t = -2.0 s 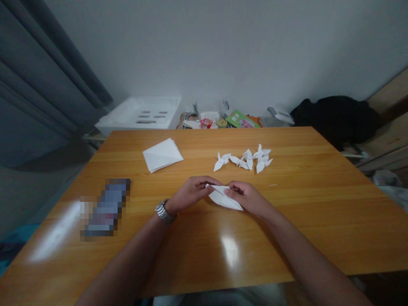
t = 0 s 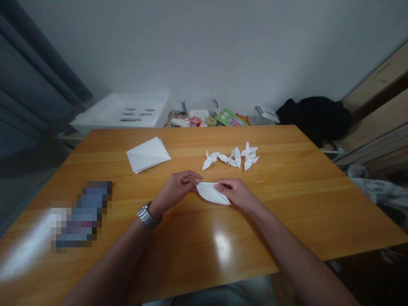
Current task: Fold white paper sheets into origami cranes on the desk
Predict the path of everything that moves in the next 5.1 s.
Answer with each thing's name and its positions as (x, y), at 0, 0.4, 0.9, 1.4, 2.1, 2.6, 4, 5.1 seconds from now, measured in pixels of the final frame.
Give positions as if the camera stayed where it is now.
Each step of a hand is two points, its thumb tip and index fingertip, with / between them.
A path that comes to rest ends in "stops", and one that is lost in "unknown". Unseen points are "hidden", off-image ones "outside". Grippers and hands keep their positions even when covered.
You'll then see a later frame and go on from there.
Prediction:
partly folded white origami paper: (212, 193) (213, 197) (214, 199) (211, 194) (212, 189) (211, 191) (208, 208) (213, 192)
left hand: (202, 182)/(203, 181) (212, 189)/(211, 190) (212, 189)/(210, 191) (209, 185)/(206, 187) (204, 186)/(203, 190) (202, 189)/(200, 195) (210, 198)/(210, 200) (212, 187)/(212, 185)
right hand: (215, 186)/(212, 192) (212, 189)/(211, 189) (214, 189)/(214, 192) (215, 189)/(215, 190) (220, 184)/(221, 188) (219, 187)/(218, 191) (217, 198)/(217, 205) (215, 185)/(211, 184)

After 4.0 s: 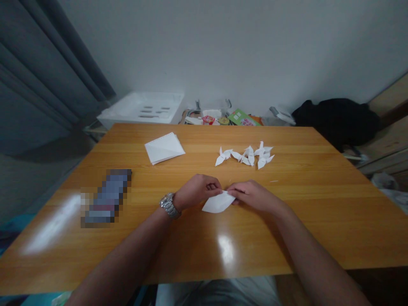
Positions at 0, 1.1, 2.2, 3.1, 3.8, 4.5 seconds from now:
partly folded white origami paper: (219, 201) (225, 187) (227, 185) (225, 178) (222, 175) (221, 178)
left hand: (223, 192)/(222, 194) (224, 181)/(224, 180) (226, 181)/(228, 177) (219, 177)/(221, 174) (217, 174)/(219, 170) (220, 174)/(217, 171)
right hand: (229, 192)/(228, 200) (227, 180)/(223, 179) (230, 178)/(229, 177) (230, 177)/(225, 170) (233, 173)/(227, 169) (230, 179)/(225, 171)

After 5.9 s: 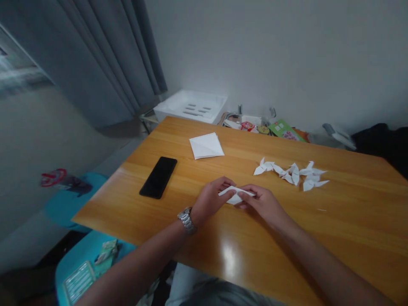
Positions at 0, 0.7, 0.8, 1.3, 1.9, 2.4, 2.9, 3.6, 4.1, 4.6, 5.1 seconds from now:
partly folded white origami paper: (235, 196) (217, 190) (218, 190) (237, 192) (258, 193) (262, 197) (263, 199) (262, 199) (262, 202) stops
left hand: (236, 191)/(235, 187) (188, 181)/(185, 166) (188, 181)/(184, 166) (232, 185)/(231, 178) (260, 184)/(256, 187) (264, 194)/(260, 193) (265, 195)/(260, 195) (263, 192)/(258, 193) (266, 196)/(260, 197) (263, 194)/(257, 197) (265, 196)/(258, 199)
right hand: (239, 193)/(237, 193) (222, 187)/(222, 188) (224, 187)/(224, 188) (242, 190)/(241, 191) (265, 190)/(260, 191) (270, 194)/(264, 193) (270, 197)/(265, 196) (269, 197)/(264, 195) (270, 196)/(266, 197) (275, 193)/(268, 196) (284, 188)/(269, 196)

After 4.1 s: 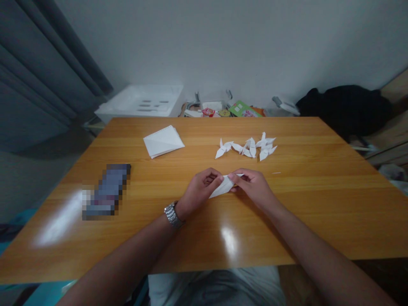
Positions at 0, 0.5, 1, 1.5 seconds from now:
right hand: (228, 178)/(228, 179) (232, 173)/(229, 178) (238, 165)/(230, 177) (232, 172)/(230, 177)

